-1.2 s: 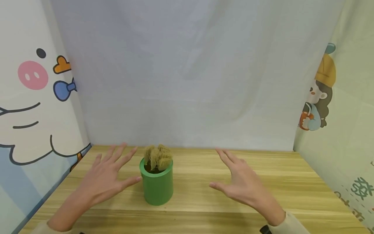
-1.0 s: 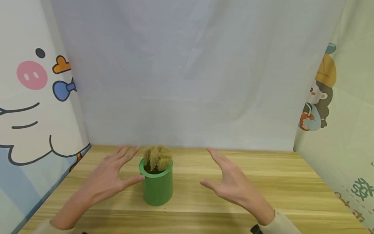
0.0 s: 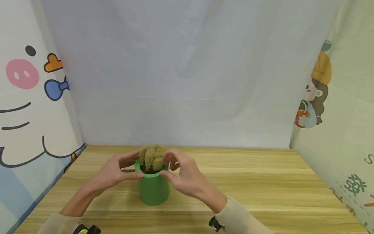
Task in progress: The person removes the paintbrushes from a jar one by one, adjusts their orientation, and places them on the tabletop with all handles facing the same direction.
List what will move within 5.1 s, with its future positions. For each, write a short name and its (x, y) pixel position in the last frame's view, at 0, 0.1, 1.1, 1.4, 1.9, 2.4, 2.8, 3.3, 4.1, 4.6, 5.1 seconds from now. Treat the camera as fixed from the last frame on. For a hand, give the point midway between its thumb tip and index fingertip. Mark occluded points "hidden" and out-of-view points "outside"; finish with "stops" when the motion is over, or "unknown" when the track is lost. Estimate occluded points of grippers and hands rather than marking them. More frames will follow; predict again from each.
narrow orange-handled paintbrush: hidden hidden hidden hidden hidden (156, 168) (161, 156) (169, 138) (192, 155) (191, 172) (189, 177)
right hand: (161, 164) (160, 163) (152, 160) (151, 160) (150, 160) (154, 152) (160, 137) (171, 117) (191, 133) (189, 149) (187, 154)

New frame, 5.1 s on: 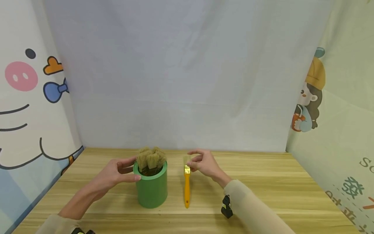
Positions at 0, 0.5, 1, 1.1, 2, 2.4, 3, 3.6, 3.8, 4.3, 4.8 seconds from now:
narrow orange-handled paintbrush: (187, 179) (185, 182) (185, 183) (185, 183) (187, 184) (188, 185) (188, 186) (188, 191) stops
right hand: (185, 156) (184, 161) (183, 162) (183, 163) (184, 168) (185, 169) (186, 169) (187, 165) (182, 165) (162, 163) (154, 159)

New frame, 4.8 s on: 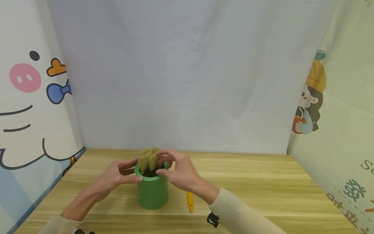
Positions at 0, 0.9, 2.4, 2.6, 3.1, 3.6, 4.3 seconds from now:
narrow orange-handled paintbrush: hidden hidden (158, 165) (160, 160) (169, 140) (190, 149) (203, 176)
right hand: (156, 160) (153, 162) (157, 149) (158, 141) (172, 121) (189, 129) (201, 152)

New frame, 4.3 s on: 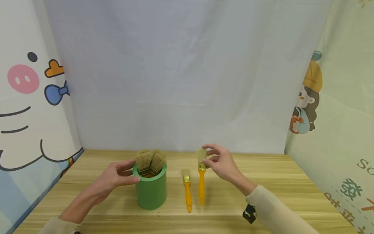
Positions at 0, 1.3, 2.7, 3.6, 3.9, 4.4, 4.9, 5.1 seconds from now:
narrow orange-handled paintbrush: (202, 175) (201, 186) (201, 187) (201, 194) stops
right hand: (199, 152) (196, 167) (196, 169) (188, 163) (179, 167) (166, 164) (159, 160) (157, 158)

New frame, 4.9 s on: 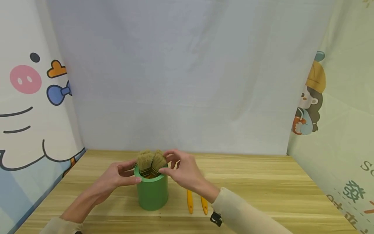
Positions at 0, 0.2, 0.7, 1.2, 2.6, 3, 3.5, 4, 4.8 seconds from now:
wide orange-handled paintbrush: hidden hidden (156, 167) (157, 167) (164, 144) (173, 143) (188, 159) (204, 170) (217, 182)
right hand: (160, 160) (158, 159) (157, 154) (156, 158) (167, 126) (176, 124) (189, 138) (202, 149) (214, 158)

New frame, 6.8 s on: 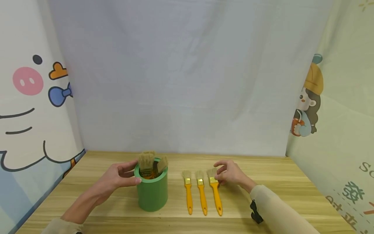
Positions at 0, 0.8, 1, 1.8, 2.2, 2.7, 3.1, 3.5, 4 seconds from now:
right hand: (210, 169) (211, 171) (211, 171) (181, 168) (162, 164) (162, 159) (159, 152) (157, 154) (157, 158)

